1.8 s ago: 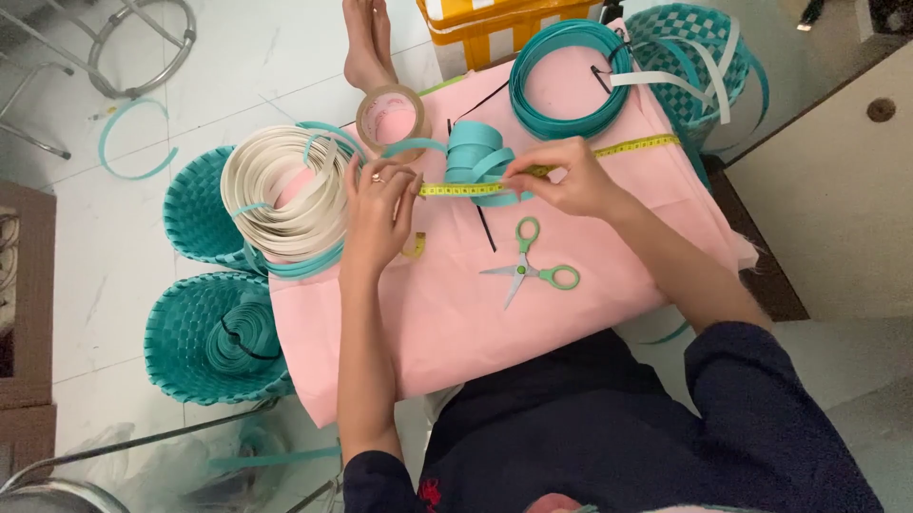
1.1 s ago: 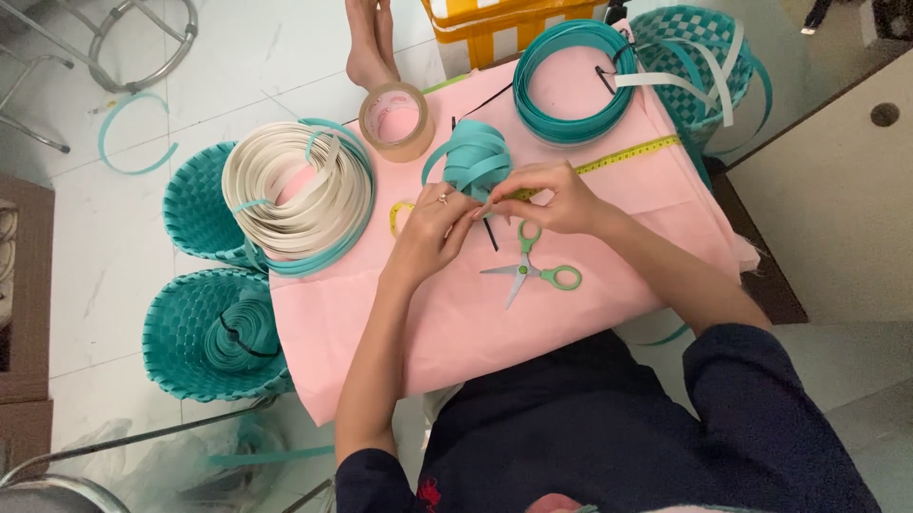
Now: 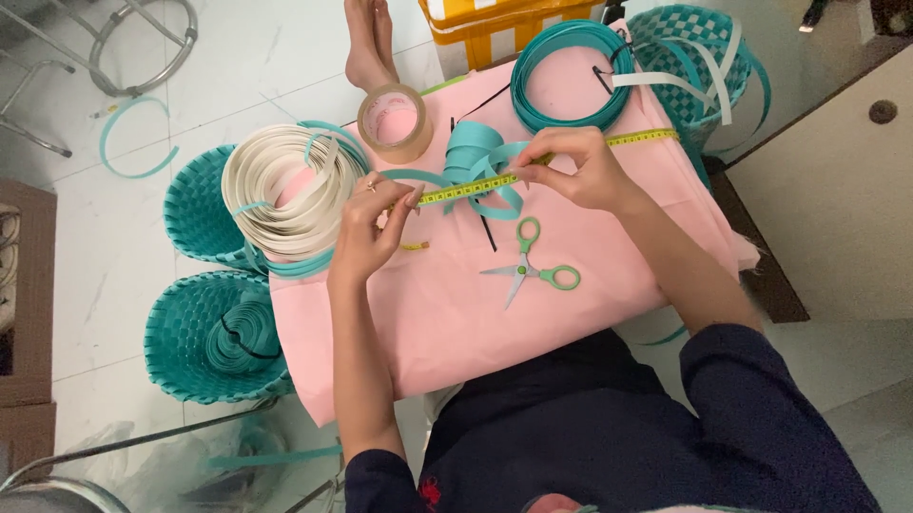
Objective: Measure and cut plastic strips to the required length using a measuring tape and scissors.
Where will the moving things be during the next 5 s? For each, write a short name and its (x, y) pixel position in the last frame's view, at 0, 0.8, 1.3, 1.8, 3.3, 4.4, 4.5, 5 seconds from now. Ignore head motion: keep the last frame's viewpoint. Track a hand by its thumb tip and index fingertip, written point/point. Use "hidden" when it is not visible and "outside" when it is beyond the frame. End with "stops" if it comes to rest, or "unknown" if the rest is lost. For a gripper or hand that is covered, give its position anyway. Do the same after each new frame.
yellow measuring tape: (478, 187) (463, 210) (492, 200) (479, 193) (478, 193) (492, 205) stops
left hand: (415, 192)/(423, 203) (478, 209)/(469, 184) (469, 214)/(468, 213) (411, 201)/(412, 209) (407, 201)/(403, 220) (475, 217)/(480, 212) (470, 215)/(478, 217) (468, 210)/(478, 221)
right hand: (515, 171)/(516, 171) (487, 198)/(488, 198) (489, 201)/(487, 196) (510, 183)/(508, 175) (514, 179)/(508, 175) (499, 194)/(496, 194) stops

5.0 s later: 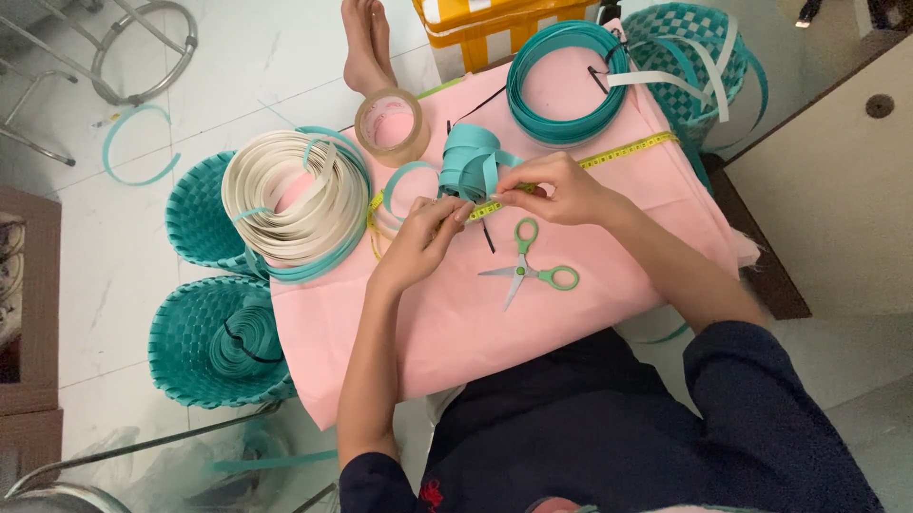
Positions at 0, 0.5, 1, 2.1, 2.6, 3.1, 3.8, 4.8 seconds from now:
yellow measuring tape: (486, 209) (485, 208) (490, 204) (496, 193) stops
green-handled scissors: (525, 271) (525, 271) (525, 271) (524, 244) (500, 267) (494, 249) stops
left hand: (465, 212)/(475, 222) (463, 215)/(472, 223) (461, 217)/(472, 222) (453, 212)/(466, 213) stops
right hand: (496, 196)/(494, 196) (495, 196)/(490, 196) (501, 198)/(495, 145) (542, 262)/(526, 233) (498, 298)/(487, 271) (485, 274)/(476, 246) stops

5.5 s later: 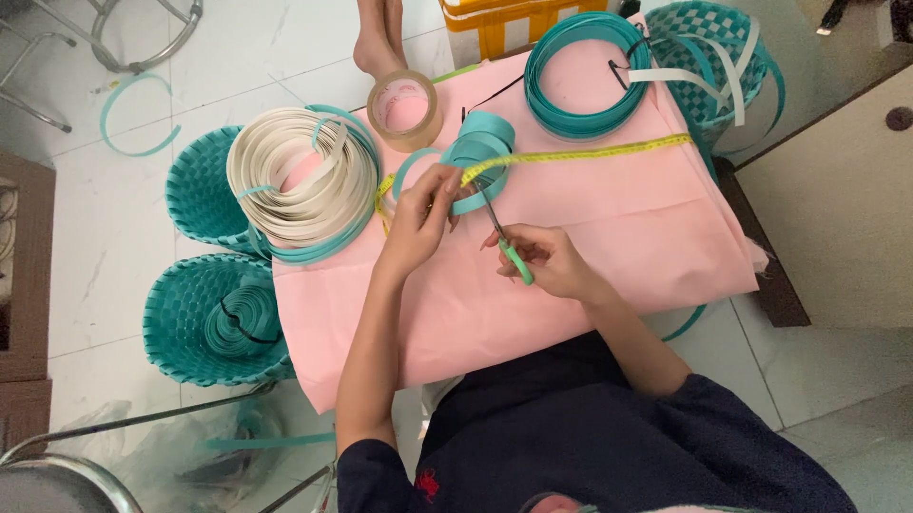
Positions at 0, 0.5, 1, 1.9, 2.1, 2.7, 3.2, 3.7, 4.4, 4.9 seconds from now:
yellow measuring tape: (514, 158) (515, 165) (516, 162) (523, 168) (525, 174) (532, 188) (531, 196) (536, 229) (483, 249) (483, 249)
green-handled scissors: (505, 244) (506, 245) (508, 244) (512, 242) (514, 242) (520, 241) (522, 268) (507, 261) stops
cut length of light turquoise strip: hidden hidden hidden hidden hidden (433, 177) (459, 153) (531, 296) (383, 309) (398, 270)
left hand: (457, 180)/(475, 184) (463, 200)/(474, 213) (467, 198)/(477, 208) (475, 203)/(485, 213) (482, 206)/(492, 215) (483, 206)/(493, 215) (480, 208)/(481, 204) (476, 386)/(487, 374) (197, 379)/(201, 375) (243, 323)/(220, 313)
right hand: (494, 273)/(488, 242) (495, 274)/(487, 245) (495, 275)/(492, 244) (498, 270)/(494, 245) (497, 267)/(492, 239) (500, 267)/(500, 238) (551, 285)/(521, 238) (546, 235)/(545, 211) (486, 257)/(493, 249) (404, 195)/(407, 194)

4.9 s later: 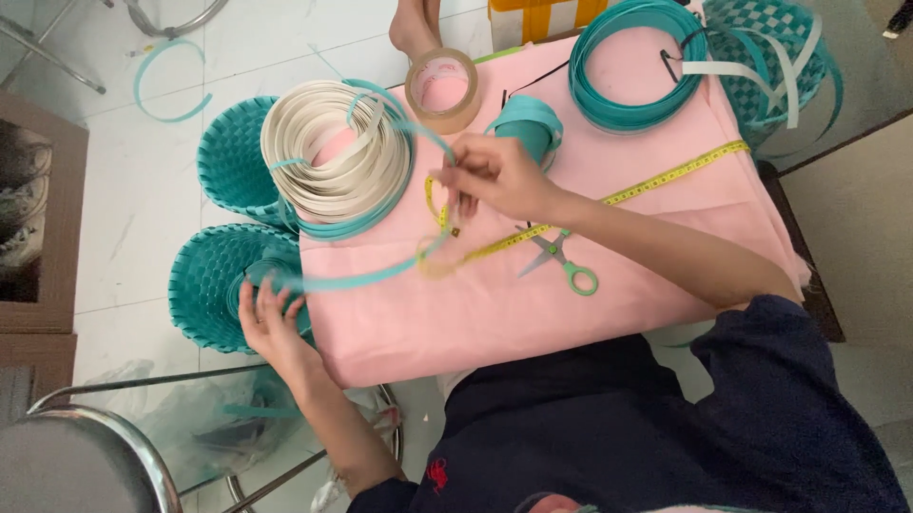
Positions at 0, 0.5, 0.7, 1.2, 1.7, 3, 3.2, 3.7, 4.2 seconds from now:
cut length of light turquoise strip: (425, 254) (461, 244) (473, 238) (378, 230) (377, 217) (397, 218) (377, 221) (381, 211) (400, 191)
left hand: (266, 295)/(244, 283) (477, 281)/(478, 263) (452, 292)/(462, 285) (322, 298)/(324, 297) (285, 263)/(295, 255) (276, 290)/(293, 297) (267, 267)/(278, 263) (275, 238)/(278, 216) (395, 229)/(378, 184)
right hand: (440, 176)/(443, 175) (417, 173)/(398, 116) (498, 7)/(494, 47) (441, 65)/(427, 56) (397, 74)/(394, 84) (420, 121)/(411, 106) (417, 103)/(410, 101) (385, 108)/(386, 99) (374, 93)/(355, 95)

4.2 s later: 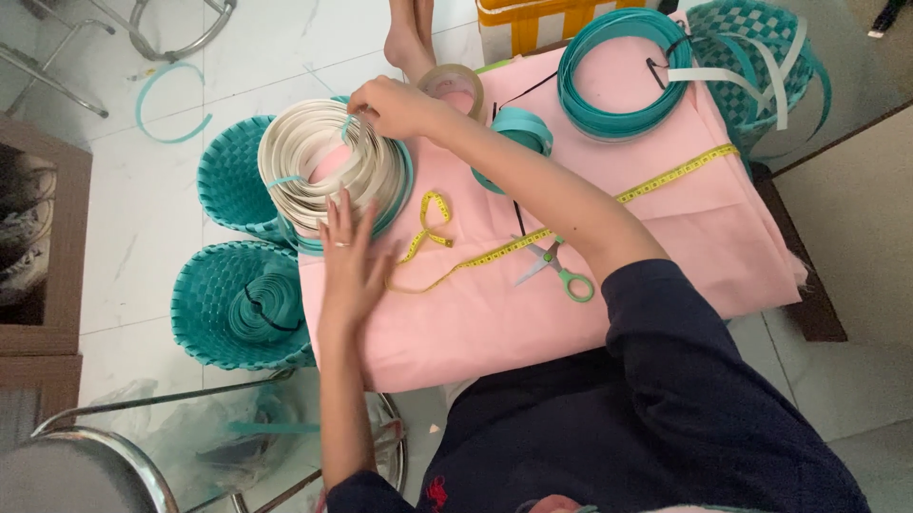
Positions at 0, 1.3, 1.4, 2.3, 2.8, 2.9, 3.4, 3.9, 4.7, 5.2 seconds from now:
small roll of light turquoise strip: (519, 138) (519, 138) (519, 138) (507, 154) (502, 152) (503, 151) (502, 143) (500, 145) (500, 146) (508, 148)
left hand: (393, 245)/(375, 201) (398, 247)/(390, 208) (394, 247)/(388, 210) (430, 155)/(429, 133) (517, 257)/(529, 223) (506, 221)/(526, 220) (518, 206)/(472, 150) (501, 187)/(506, 179) (503, 188)/(508, 181) (513, 199)/(522, 188)
right hand: (369, 111)/(351, 113) (381, 98)/(388, 98) (371, 63)/(371, 65) (514, 172)/(519, 164) (509, 152)/(522, 139) (509, 158)/(526, 133) (517, 150)/(525, 130) (513, 157)/(511, 144) (518, 144)/(513, 147) (506, 172)/(511, 160)

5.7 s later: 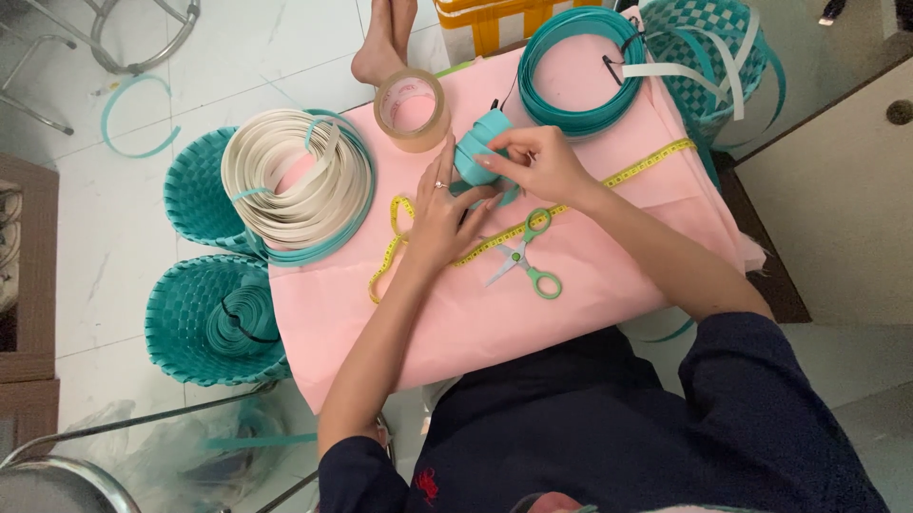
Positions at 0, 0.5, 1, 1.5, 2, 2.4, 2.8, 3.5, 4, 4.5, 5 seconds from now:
small roll of light turquoise strip: (482, 147) (485, 148) (484, 145) (482, 145) (483, 147) (483, 148) (483, 148) (480, 145) (485, 148) (494, 157) (454, 140)
left hand: (490, 201)/(494, 191) (495, 198)/(506, 184) (487, 197)/(499, 182) (483, 196)/(493, 185) (484, 196)/(489, 188) (485, 194)/(493, 185) (486, 194)/(493, 186) (483, 194)/(492, 183) (483, 199)/(493, 190) (503, 193)/(463, 137) (465, 177)/(425, 137)
right hand: (486, 162)/(491, 154) (503, 154)/(498, 148) (504, 171)/(491, 168) (500, 184)/(487, 178) (520, 171)/(512, 165) (541, 143)/(516, 133) (584, 125)/(538, 108) (735, 65)/(795, 12) (558, 105)/(565, 51) (585, 61)/(598, 50) (511, 128)/(505, 112)

